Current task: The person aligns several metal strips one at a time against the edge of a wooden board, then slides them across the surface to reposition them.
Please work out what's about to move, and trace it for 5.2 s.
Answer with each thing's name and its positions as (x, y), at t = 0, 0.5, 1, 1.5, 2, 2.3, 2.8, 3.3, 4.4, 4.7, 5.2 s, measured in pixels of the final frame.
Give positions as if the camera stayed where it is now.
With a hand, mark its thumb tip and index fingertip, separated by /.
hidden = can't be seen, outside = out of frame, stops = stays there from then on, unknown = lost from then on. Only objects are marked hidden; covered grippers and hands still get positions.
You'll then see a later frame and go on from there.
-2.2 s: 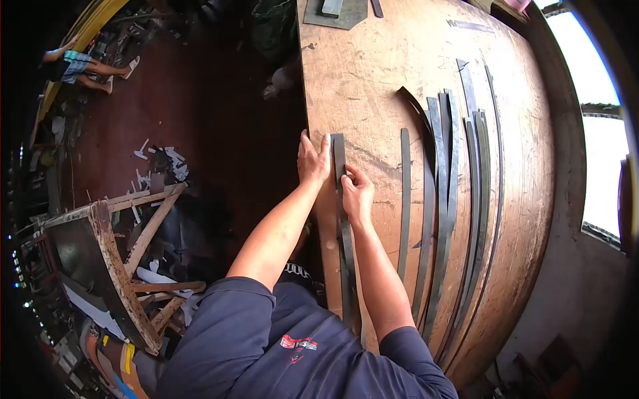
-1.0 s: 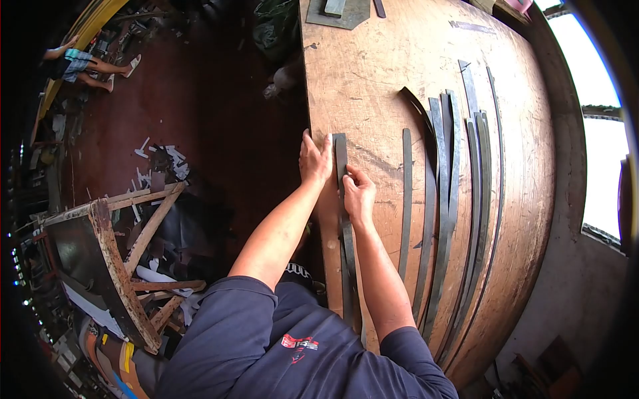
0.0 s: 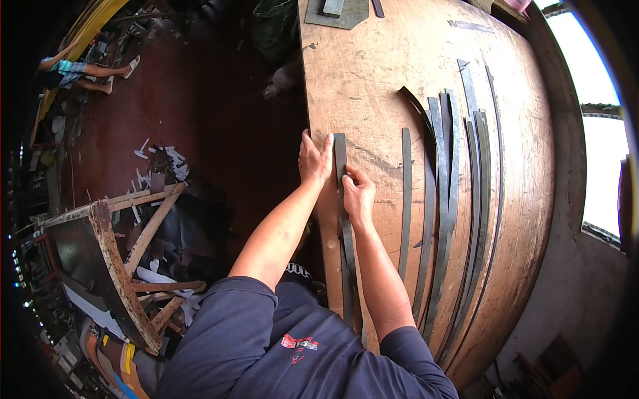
long dark flat strip: (348, 254) (348, 255) (348, 256) (348, 256) (349, 256) (349, 257) (350, 261) (350, 265) (351, 265) (351, 266) (349, 273)
right hand: (345, 176)/(345, 167) (344, 176)/(345, 167) (345, 175)/(345, 167) (346, 174)/(346, 173) (345, 174)/(346, 173) (347, 174)/(346, 175) (346, 185)/(355, 176) (346, 211)/(353, 196) (345, 210)/(349, 202) stops

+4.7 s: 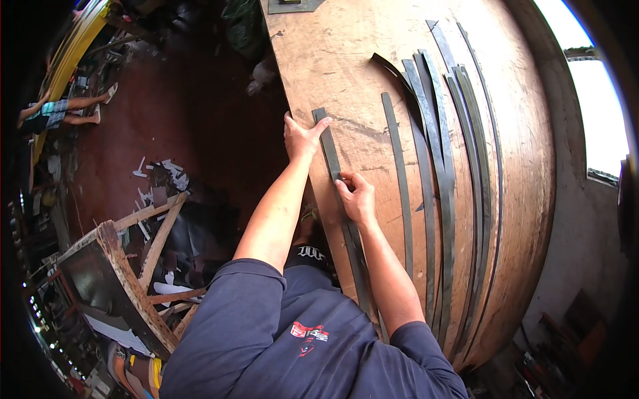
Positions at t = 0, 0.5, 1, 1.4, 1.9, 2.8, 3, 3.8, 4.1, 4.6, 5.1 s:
long dark flat strip: (353, 237) (352, 245) (354, 247) (354, 247) (350, 238) (350, 237) (350, 237) (352, 240) (355, 253) stops
left hand: (331, 121)/(289, 112) (329, 171)/(322, 139) (337, 145)/(323, 116) (336, 144)/(324, 116) unknown
right hand: (338, 181)/(341, 174) (339, 181)/(342, 175) (338, 187)/(344, 175) (346, 221)/(354, 199) (349, 230)/(351, 215) (349, 229)/(351, 215) (350, 229)/(351, 215) (349, 229)/(352, 215) (350, 229)/(353, 215) (350, 230)/(354, 214) (356, 265)/(362, 242)

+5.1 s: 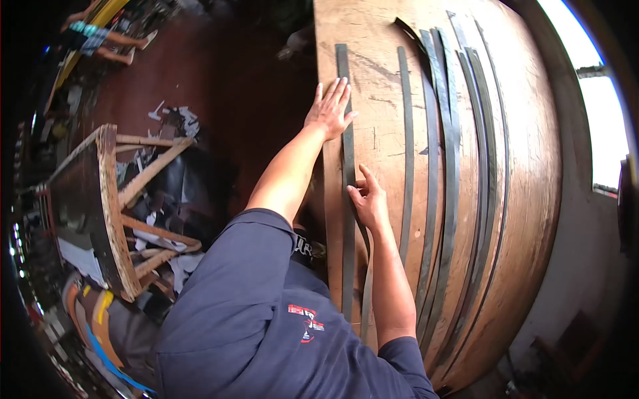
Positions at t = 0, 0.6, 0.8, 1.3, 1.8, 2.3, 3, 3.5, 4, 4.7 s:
long dark flat strip: (349, 185) (350, 178) (349, 177) (348, 175) (348, 175) (349, 172) (351, 183) (349, 199) stops
right hand: (349, 189)/(360, 167) (345, 187)/(348, 166) (344, 184)/(349, 167) (344, 181)/(348, 167) (345, 180)/(349, 167) (346, 180)/(349, 168) (347, 186)/(357, 167) (350, 233)/(357, 211) stops

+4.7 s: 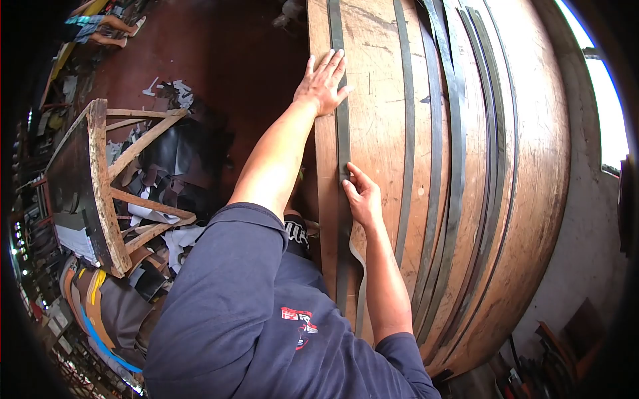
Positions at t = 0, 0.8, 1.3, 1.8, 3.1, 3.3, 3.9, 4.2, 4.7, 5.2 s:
long dark flat strip: (343, 145) (343, 142) (344, 147) (345, 163) (344, 164) (344, 165) (344, 163) (344, 163) (345, 170) (345, 181)
left hand: (350, 86)/(344, 57) (350, 87)/(344, 57) (325, 138)/(355, 113) (349, 129)/(338, 97) (350, 124)/(338, 94) unknown
right hand: (344, 182)/(347, 165) (344, 182)/(348, 165) (345, 182)/(350, 167) (341, 193)/(356, 168) (344, 231)/(346, 215) stops

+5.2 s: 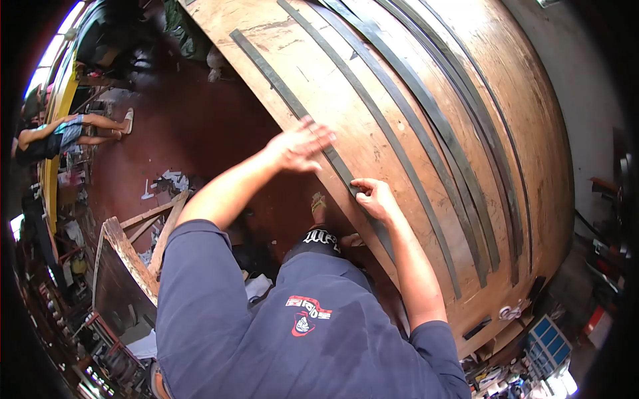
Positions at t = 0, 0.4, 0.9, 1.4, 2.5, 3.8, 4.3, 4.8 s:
long dark flat strip: (333, 158) (337, 162) (339, 168) (336, 161) (335, 161) (340, 166) (337, 162) (345, 180)
left hand: (315, 168)/(330, 135) (333, 138)/(310, 116) (338, 146)/(316, 127) unknown
right hand: (360, 196)/(354, 183) (359, 198)/(353, 182) (378, 230)/(374, 204) (377, 231)/(373, 216) (377, 230)/(372, 215) (377, 230)/(373, 216) (378, 233)/(375, 216) (400, 260)/(396, 238)

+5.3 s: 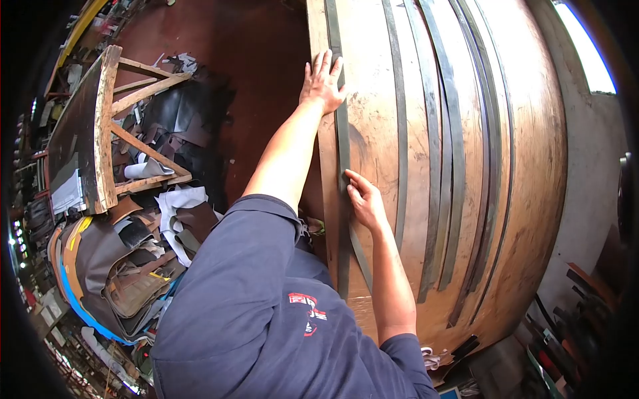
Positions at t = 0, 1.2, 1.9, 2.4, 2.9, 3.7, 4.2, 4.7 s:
long dark flat strip: (337, 70) (338, 73) (339, 71) (336, 52) (339, 79) (341, 84) stops
right hand: (348, 187)/(346, 173) (349, 184)/(346, 172) (351, 185)/(347, 171) (348, 186)/(347, 171) (341, 226)/(348, 199) (344, 226)/(346, 209) stops

